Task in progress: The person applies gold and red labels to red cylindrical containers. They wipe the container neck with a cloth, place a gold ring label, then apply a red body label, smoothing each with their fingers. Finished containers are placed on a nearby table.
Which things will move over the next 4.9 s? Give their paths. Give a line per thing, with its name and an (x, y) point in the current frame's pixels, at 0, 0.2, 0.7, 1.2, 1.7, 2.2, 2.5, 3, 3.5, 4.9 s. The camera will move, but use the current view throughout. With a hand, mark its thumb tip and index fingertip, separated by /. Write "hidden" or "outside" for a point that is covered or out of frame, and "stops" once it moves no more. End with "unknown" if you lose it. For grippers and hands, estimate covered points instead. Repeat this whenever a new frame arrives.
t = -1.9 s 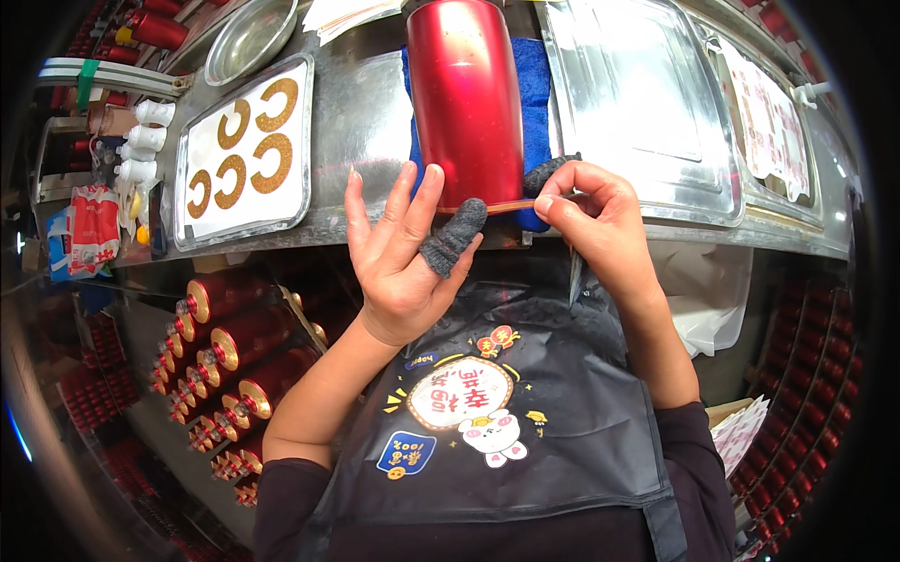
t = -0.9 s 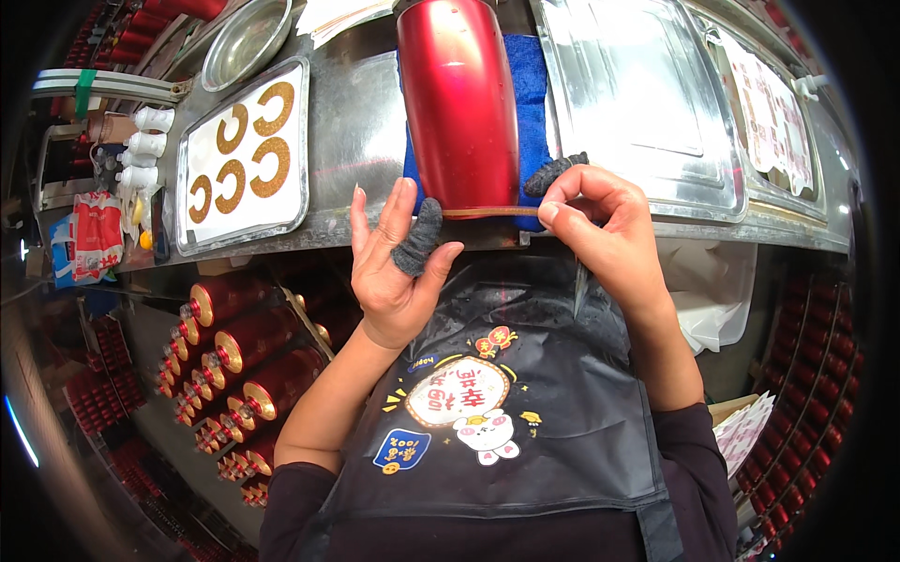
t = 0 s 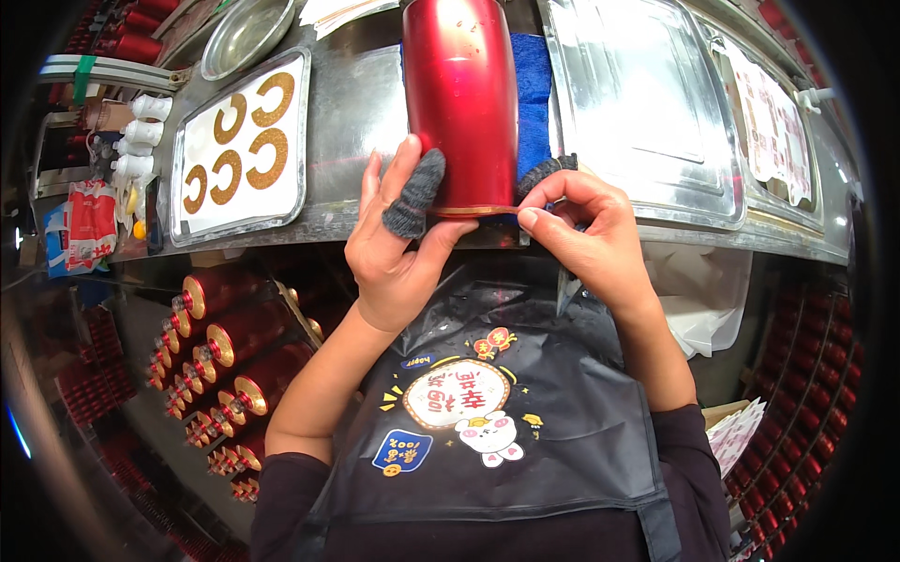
thin gold strip decal: (477, 211) (483, 214) (499, 207) (475, 213) (487, 211) (478, 213) (468, 214) (463, 216) (477, 212) (478, 211)
dark blue scraper card: (564, 291) (577, 299) (574, 281) (564, 295) (572, 288) (559, 282) (536, 296) hidden hidden hidden
left hand: (465, 223)/(440, 167) (450, 244)/(430, 204) (466, 233)/(479, 210) (456, 229)/(426, 179) (455, 240)/(453, 207) (479, 216)/(458, 156) (436, 211)/(401, 152) (440, 214)/(424, 166) (449, 260)/(435, 218) (450, 252)/(432, 214)
right hand: (524, 217)/(528, 217) (538, 217)/(545, 221) (535, 206)/(543, 209) (524, 217)/(531, 221) (535, 209)/(541, 214) (522, 207)/(529, 212) (507, 216)/(528, 196) (479, 209)/(527, 181) (462, 209)/(523, 175) (451, 211)/(508, 156)

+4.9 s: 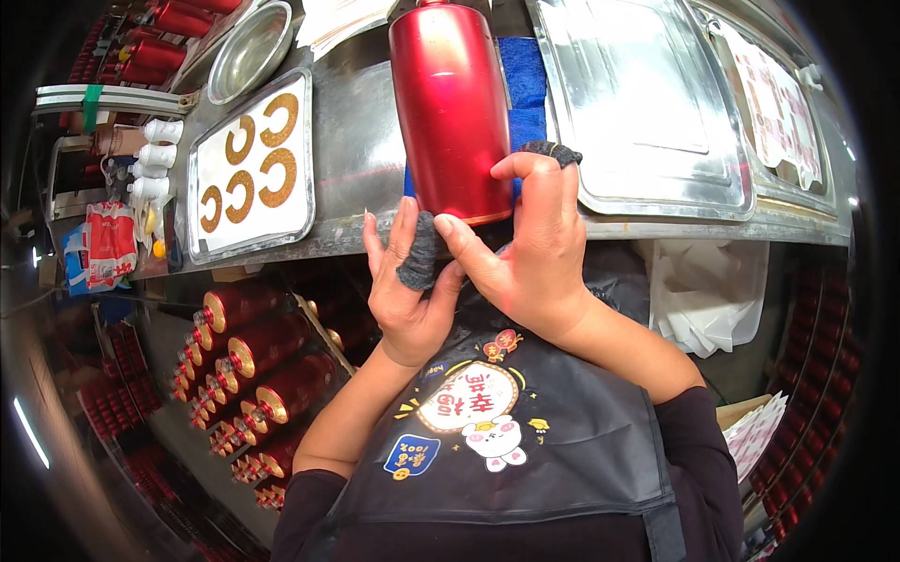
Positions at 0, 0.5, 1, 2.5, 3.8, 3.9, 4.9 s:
red bottle: (451, 110) (452, 111) (451, 111) (457, 102) (431, 100) stops
printed decal sheet: (778, 108) (778, 108) (778, 108) (778, 108) (778, 108) (778, 108) (734, 99)
dark blue scraper card: hidden hidden hidden hidden (750, 221) (761, 201) (793, 229)
left hand: (456, 260)/(436, 224) (459, 257)/(439, 220) (464, 254)/(453, 219) (476, 208)/(436, 146) (736, 78)/(714, 63) (739, 77)/(717, 61) (657, 1)/(668, 33)
right hand: (450, 222)/(501, 164) (460, 218)/(503, 166) (488, 209)/(506, 170) (521, 264)/(508, 235) (774, 179)/(779, 177) (775, 161)/(771, 163) (791, 173)/(778, 146)

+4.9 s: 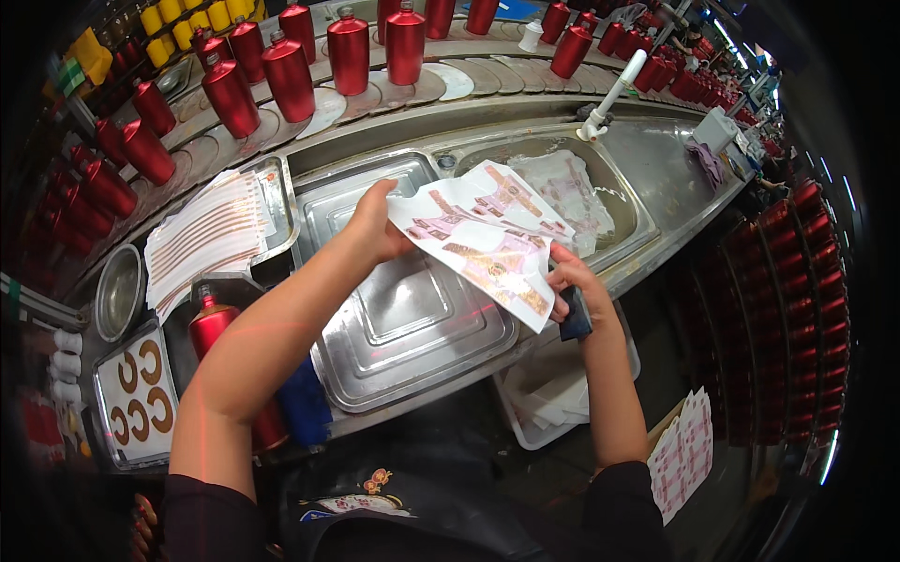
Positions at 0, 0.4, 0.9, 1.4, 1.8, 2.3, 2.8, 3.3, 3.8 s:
printed decal sheet: (481, 236) (454, 261) (389, 273) (390, 279) stops
stack of wet decal sheets: (565, 197) (565, 197) (565, 197) (565, 197) (565, 197) (540, 206) stops
dark blue scraper card: (574, 315) (551, 332) (515, 287) (522, 308) (535, 272) (539, 241) (548, 247) (545, 250) (550, 237)
left hand: (396, 181)/(419, 200) (360, 274)/(362, 257) (331, 347)/(332, 338) (344, 373)/(350, 358) (329, 373)/(336, 369) (270, 372)/(276, 370) (245, 379)/(267, 370) (248, 385)/(264, 362) (246, 386)/(263, 371)
right hand: (552, 270)/(535, 252) (520, 307)/(501, 279) (473, 278)/(449, 238) (485, 290)/(465, 261) (520, 235)/(518, 226) (547, 218)/(547, 225) (545, 234)/(544, 244) (549, 231)/(546, 243) (554, 226)/(547, 228)

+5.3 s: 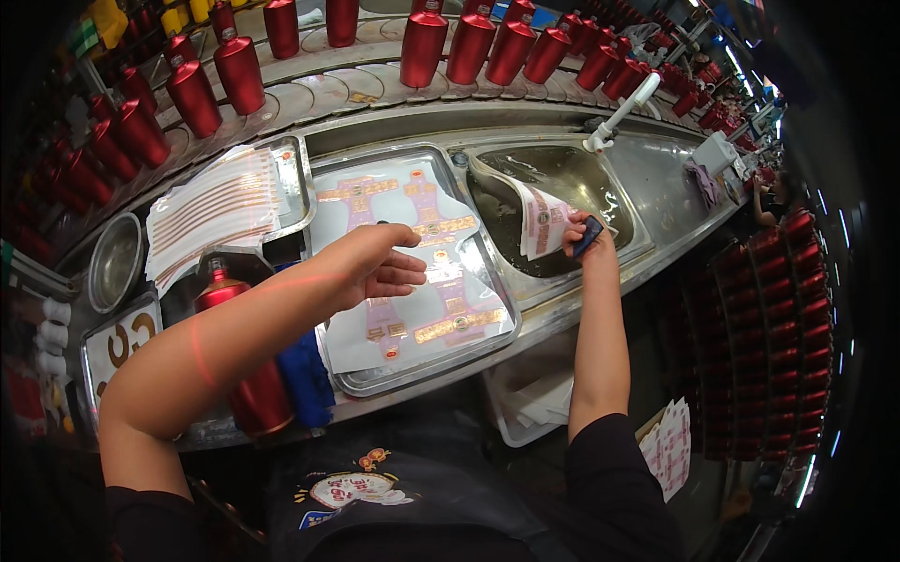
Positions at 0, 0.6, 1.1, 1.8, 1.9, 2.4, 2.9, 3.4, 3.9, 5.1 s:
stack of wet decal sheets: (534, 211) (554, 254) (559, 248) (449, 210) (427, 219) (396, 261) stops
dark blue scraper card: (588, 235) (634, 301) (651, 275) (593, 203) (573, 203) (534, 239) (527, 286) (530, 298) (548, 252) (539, 335)
left hand: (413, 237)/(411, 246) (456, 213)/(473, 238) (488, 236)/(498, 237) (380, 270)/(383, 253) (369, 284)/(372, 265) (349, 324)/(353, 300) (346, 330)/(343, 303) (348, 345)/(329, 320) (352, 354)/(332, 337) (238, 419)/(222, 359)
right hand: (571, 212)/(580, 220) (616, 260)/(626, 270) (628, 238)/(636, 242) (546, 181)/(537, 172) (522, 185)/(518, 176) (484, 235)/(494, 225) (482, 283)/(475, 245) (495, 271)/(494, 250) (526, 217)/(525, 227) (521, 294)/(531, 292)

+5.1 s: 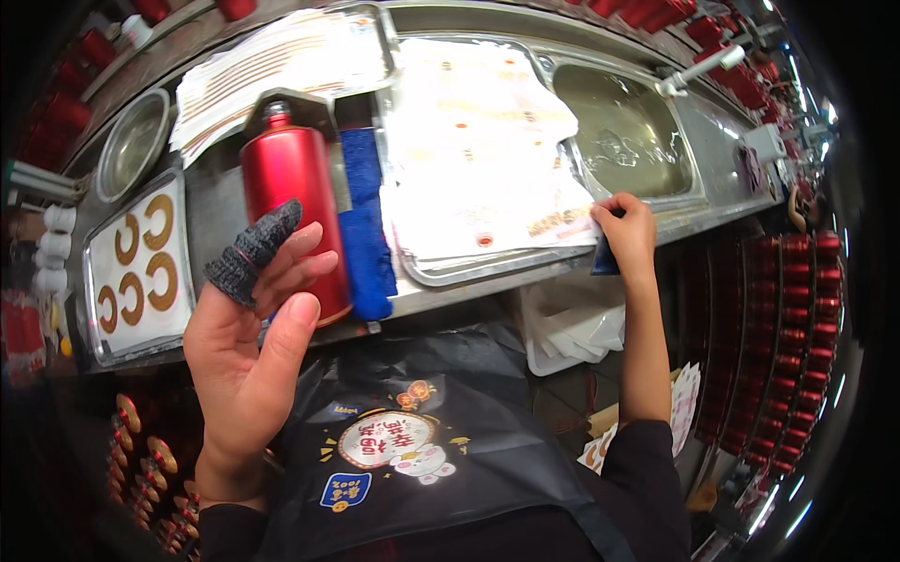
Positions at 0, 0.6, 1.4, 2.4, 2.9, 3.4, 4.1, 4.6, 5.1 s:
gold-lettered body label decal: (560, 221) (543, 184) (292, 216) (305, 230) (297, 230) (303, 226) (300, 233) (308, 231) (307, 229)
dark blue scraper card: (605, 256) (607, 225) (461, 316) (439, 334) (439, 321) hidden hidden (414, 291) (412, 288)
left hand: (299, 301)/(285, 213) (317, 259)/(264, 195) (255, 242)/(235, 218) (318, 241)/(304, 167) (277, 282)/(227, 194) (285, 268)/(246, 194) (328, 327)/(245, 200) (362, 324)/(246, 206) (360, 325)/(249, 212)
right hand: (594, 209)/(602, 210) (579, 155)/(583, 160) (402, 206)/(405, 214) (385, 264)/(396, 266) (399, 252)/(403, 195) (334, 292)/(312, 203) (353, 292)/(342, 185) (343, 232)/(355, 154) (346, 228)/(358, 148)

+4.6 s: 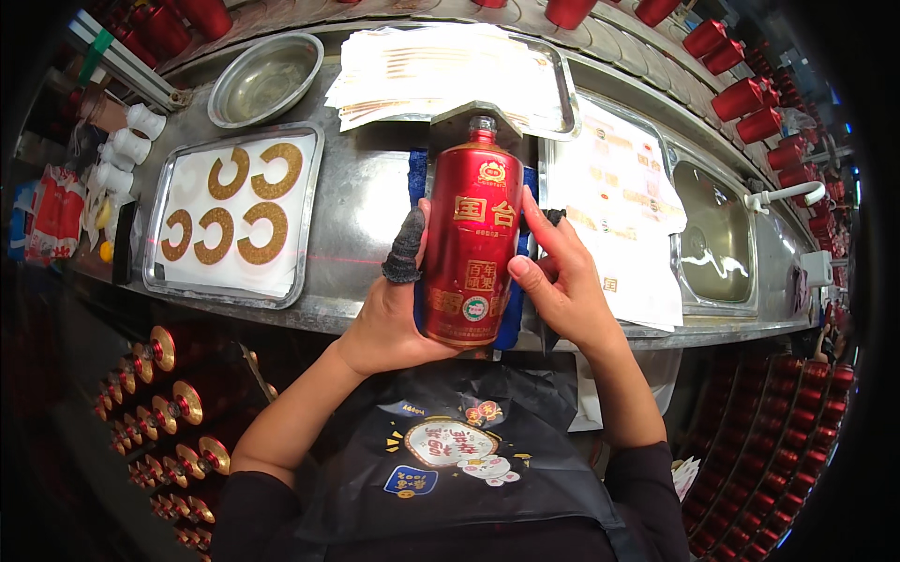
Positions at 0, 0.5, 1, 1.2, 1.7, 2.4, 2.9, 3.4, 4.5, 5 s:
left hand: (483, 348)/(426, 204) (478, 348)/(424, 211) (469, 312)/(461, 219) (466, 317)/(457, 219) (467, 317)/(459, 218) (451, 307)/(441, 212) (455, 311)/(447, 212) (451, 313)/(440, 211) (458, 320)/(450, 219) unknown
right hand: (504, 263)/(526, 193) (510, 261)/(534, 190) (483, 293)/(495, 200) (482, 299)/(493, 206) (484, 308)/(495, 211) (499, 317)/(505, 225) (505, 308)/(521, 203) (501, 313)/(514, 212) (495, 318)/(498, 223) (483, 313)/(489, 214)

